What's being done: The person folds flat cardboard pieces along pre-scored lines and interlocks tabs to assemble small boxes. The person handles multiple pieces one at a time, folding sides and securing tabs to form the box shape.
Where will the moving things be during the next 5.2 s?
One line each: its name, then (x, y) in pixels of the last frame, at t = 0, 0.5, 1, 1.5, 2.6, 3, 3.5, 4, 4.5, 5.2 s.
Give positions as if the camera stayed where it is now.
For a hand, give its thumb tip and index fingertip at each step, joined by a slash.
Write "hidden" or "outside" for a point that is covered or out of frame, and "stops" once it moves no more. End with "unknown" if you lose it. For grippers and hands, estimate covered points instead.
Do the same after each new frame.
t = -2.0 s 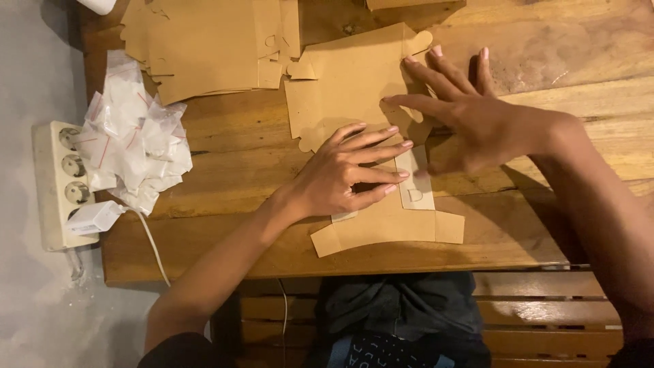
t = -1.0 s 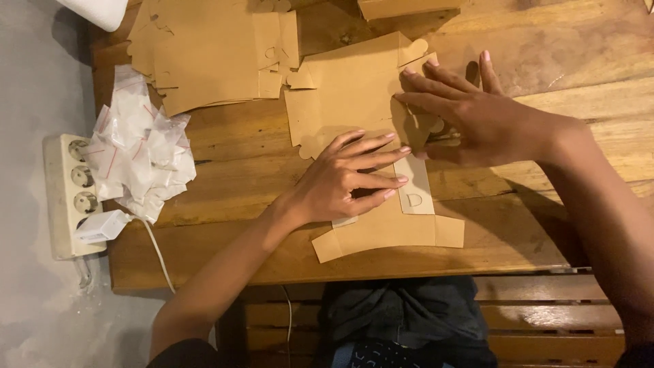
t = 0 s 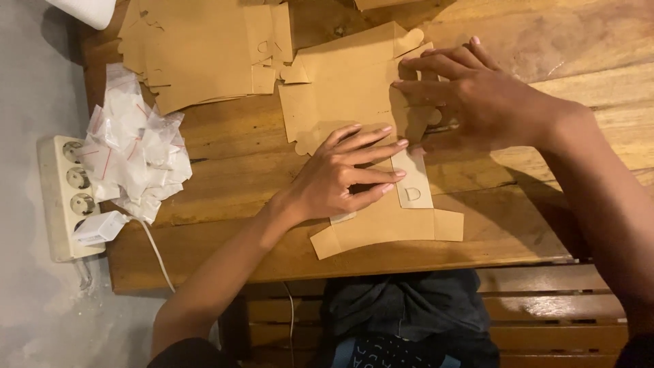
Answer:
right hand: (419, 157)/(392, 87) (417, 153)/(392, 87) (421, 211)/(386, 84) (417, 152)/(393, 88) (428, 174)/(386, 88) (418, 147)/(389, 86) (419, 201)/(384, 84) (419, 186)/(383, 89) (413, 164)/(380, 90) (424, 215)/(381, 90)

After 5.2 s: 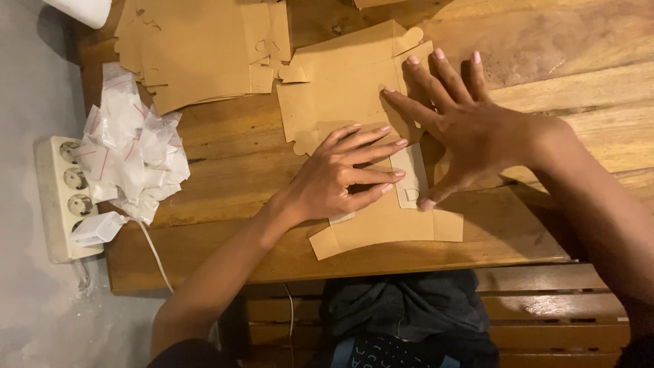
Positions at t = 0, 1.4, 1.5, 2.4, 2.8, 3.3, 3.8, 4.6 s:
left hand: (388, 188)/(402, 180) (388, 187)/(402, 178) (387, 187)/(402, 178) (310, 172)/(302, 160) (317, 167)/(305, 156) (325, 207)/(315, 157) (323, 213)/(314, 153) (315, 164)/(309, 142)
right hand: (424, 214)/(381, 88) (422, 218)/(384, 88) (421, 211)/(384, 89) (384, 115)/(368, 105) (343, 186)/(324, 177) (333, 193)/(327, 186) stops

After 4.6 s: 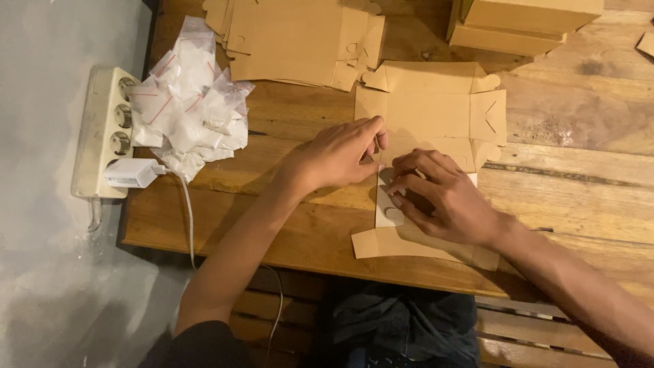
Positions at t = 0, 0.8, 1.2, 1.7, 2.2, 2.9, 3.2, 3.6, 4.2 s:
die-cut cardboard box blank, brown with white reverse: (427, 163) (429, 161) (430, 162) (435, 162) (440, 167) (447, 165) (443, 169) (467, 185) (486, 152)
left hand: (377, 168)/(378, 146) (373, 208)/(380, 150) (377, 173)/(377, 153) (378, 206)/(384, 156) (390, 226)/(393, 168) (394, 183)/(400, 165) (376, 190)/(390, 170) (391, 200)/(412, 196) (412, 126)/(391, 99)
right hand: (394, 198)/(392, 194) (393, 198)/(391, 191) (396, 198)/(392, 192) (402, 198)/(401, 193) (410, 204)/(411, 197) (426, 199)/(420, 193) (477, 185)/(459, 190) (534, 180)/(515, 191) (602, 142)/(584, 152)

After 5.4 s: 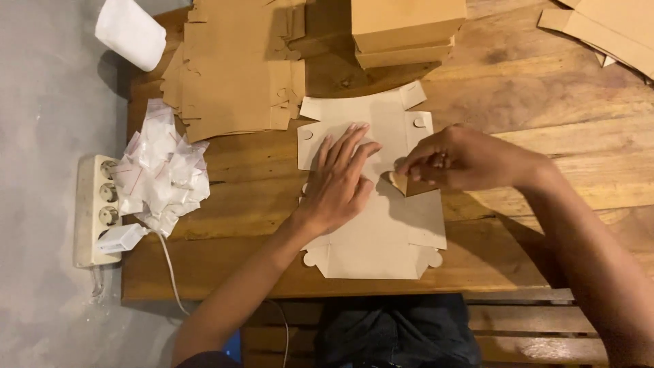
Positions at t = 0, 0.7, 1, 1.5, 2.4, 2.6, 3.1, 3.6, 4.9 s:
die-cut cardboard box blank, brown with white reverse: (368, 186) (368, 187) (370, 187) (371, 187) (371, 186) (371, 187) (368, 187) (345, 187) (342, 182)
left hand: (363, 179)/(379, 149) (390, 191)/(382, 148) (393, 192)/(383, 148) (393, 192)/(385, 148) (394, 190)/(385, 148) (393, 190)/(385, 148) (369, 183)/(370, 154) (298, 168)/(295, 155) (310, 200)/(299, 178)
right hand: (415, 178)/(396, 175) (415, 181)/(419, 160) (410, 191)/(419, 161) (413, 174)/(424, 155) (412, 188)/(410, 151) (411, 179)/(415, 149) (477, 122)/(483, 112) (472, 133)/(463, 119) (361, 193)/(317, 185)

